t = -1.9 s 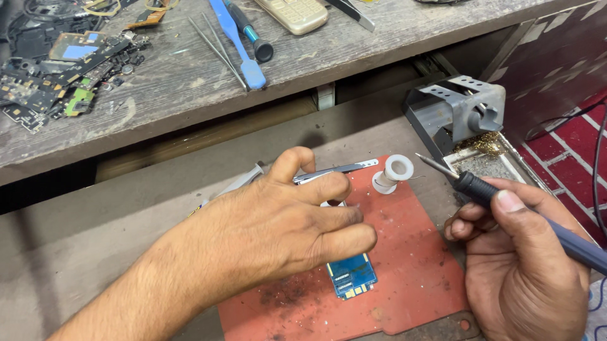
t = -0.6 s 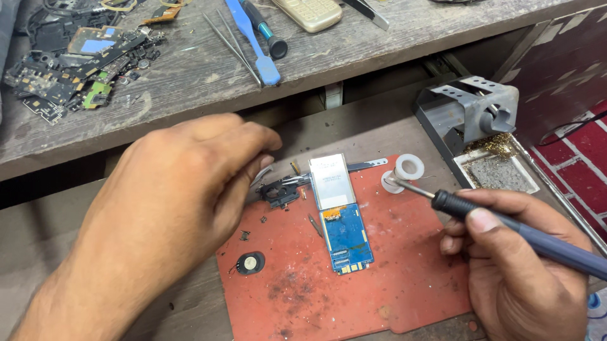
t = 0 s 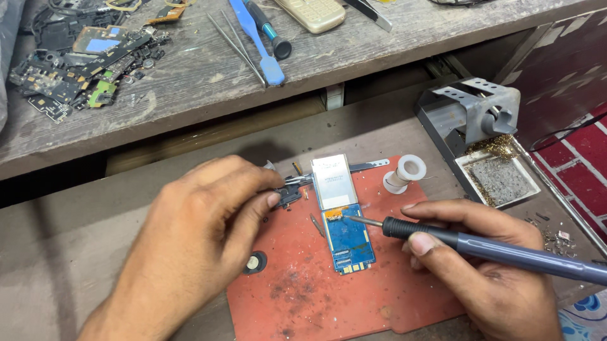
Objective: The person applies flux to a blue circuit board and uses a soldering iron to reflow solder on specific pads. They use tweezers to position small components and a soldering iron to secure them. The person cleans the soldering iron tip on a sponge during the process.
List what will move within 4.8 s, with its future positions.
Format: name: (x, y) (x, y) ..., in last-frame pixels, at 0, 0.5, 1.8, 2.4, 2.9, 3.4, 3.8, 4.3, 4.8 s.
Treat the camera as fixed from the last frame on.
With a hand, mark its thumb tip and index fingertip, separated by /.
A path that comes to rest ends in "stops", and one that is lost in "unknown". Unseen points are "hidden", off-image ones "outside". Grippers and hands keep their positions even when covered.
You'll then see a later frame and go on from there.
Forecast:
blue-grey soldering iron: (479, 246) (477, 246) (475, 245) (473, 245) (475, 246) (473, 247) (462, 245) stops
flux syringe: (268, 168) hidden (202, 166) (213, 171) (224, 178) (228, 194) stops
straight steel tweezers: (237, 47) (237, 47) (237, 47) (237, 47) (237, 47) (237, 47) (237, 47) (241, 56) (264, 99)
left hand: (268, 203)/(273, 189) (271, 186)/(281, 161) (199, 194)/(183, 164) (233, 215)/(219, 159) (203, 221)/(201, 180) (204, 228)/(199, 193) (240, 190)/(240, 163) (204, 64)/(238, 45) (198, 50)/(210, 50)
right hand: (419, 242)/(409, 215) (413, 243)/(409, 218) (414, 241)/(405, 218) (412, 240)/(403, 218) (414, 240)/(405, 218) (415, 243)/(405, 222) (408, 238)/(405, 216) stops

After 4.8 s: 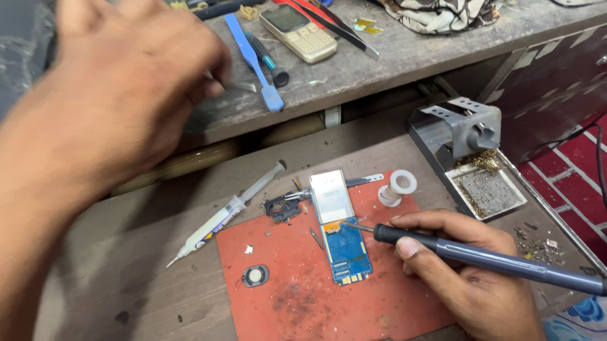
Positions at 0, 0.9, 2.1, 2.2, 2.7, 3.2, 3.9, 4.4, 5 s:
blue-grey soldering iron: (461, 252) (473, 252) (490, 253) (500, 245) (492, 263) (472, 262) (467, 256) stops
straight steel tweezers: (265, 120) (303, 188) (297, 185) (287, 178) (305, 188) (311, 188) (321, 185) (323, 183) (315, 181)
left hand: (204, 78)/(215, 78) (323, 209)/(309, 190) (329, 210)/(311, 184) (316, 200)/(295, 175) (321, 209)/(308, 186) (328, 204)/(315, 185) (336, 208)/(323, 183) (339, 205)/(324, 182) (332, 202)/(315, 175)
right hand: (406, 247)/(400, 227) (418, 246)/(408, 224) (418, 243)/(425, 217) (443, 223)/(441, 202) (430, 245)/(428, 216) (406, 264)/(399, 240) (399, 257)/(400, 233) (394, 252)/(398, 230) (397, 252)/(400, 232)

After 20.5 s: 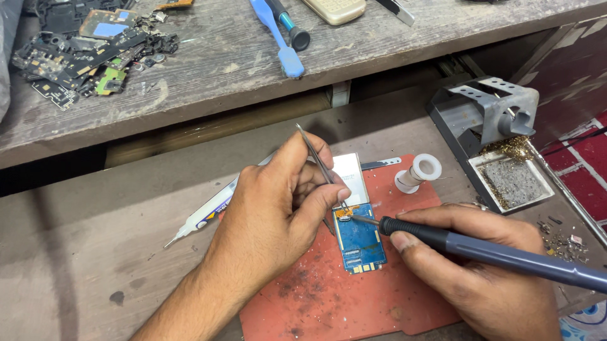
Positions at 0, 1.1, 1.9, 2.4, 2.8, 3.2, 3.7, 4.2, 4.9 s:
blue-grey soldering iron: (472, 248) (476, 249) (513, 236) (531, 212) (591, 218) outside (577, 193) (570, 195) (577, 184)
straight steel tweezers: (322, 167) (320, 167) (321, 165) (320, 158) (343, 150) (497, 95) (473, 105) (462, 103) (464, 107)
left hand: (339, 188)/(323, 160) (336, 188)/(320, 162) (338, 185)/(324, 163) (342, 182)/(327, 157) (365, 170)/(354, 153) (454, 116)/(472, 107) (463, 116)/(480, 97) (459, 121)/(472, 100) (459, 120)/(472, 101)
right hand: (404, 243)/(407, 224) (405, 243)/(406, 226) (459, 222)/(438, 199) (515, 185)/(467, 210) (580, 190)/(542, 188) (539, 182)/(546, 166) (506, 170)/(517, 148) (506, 170)/(513, 156) (510, 165)/(503, 159)

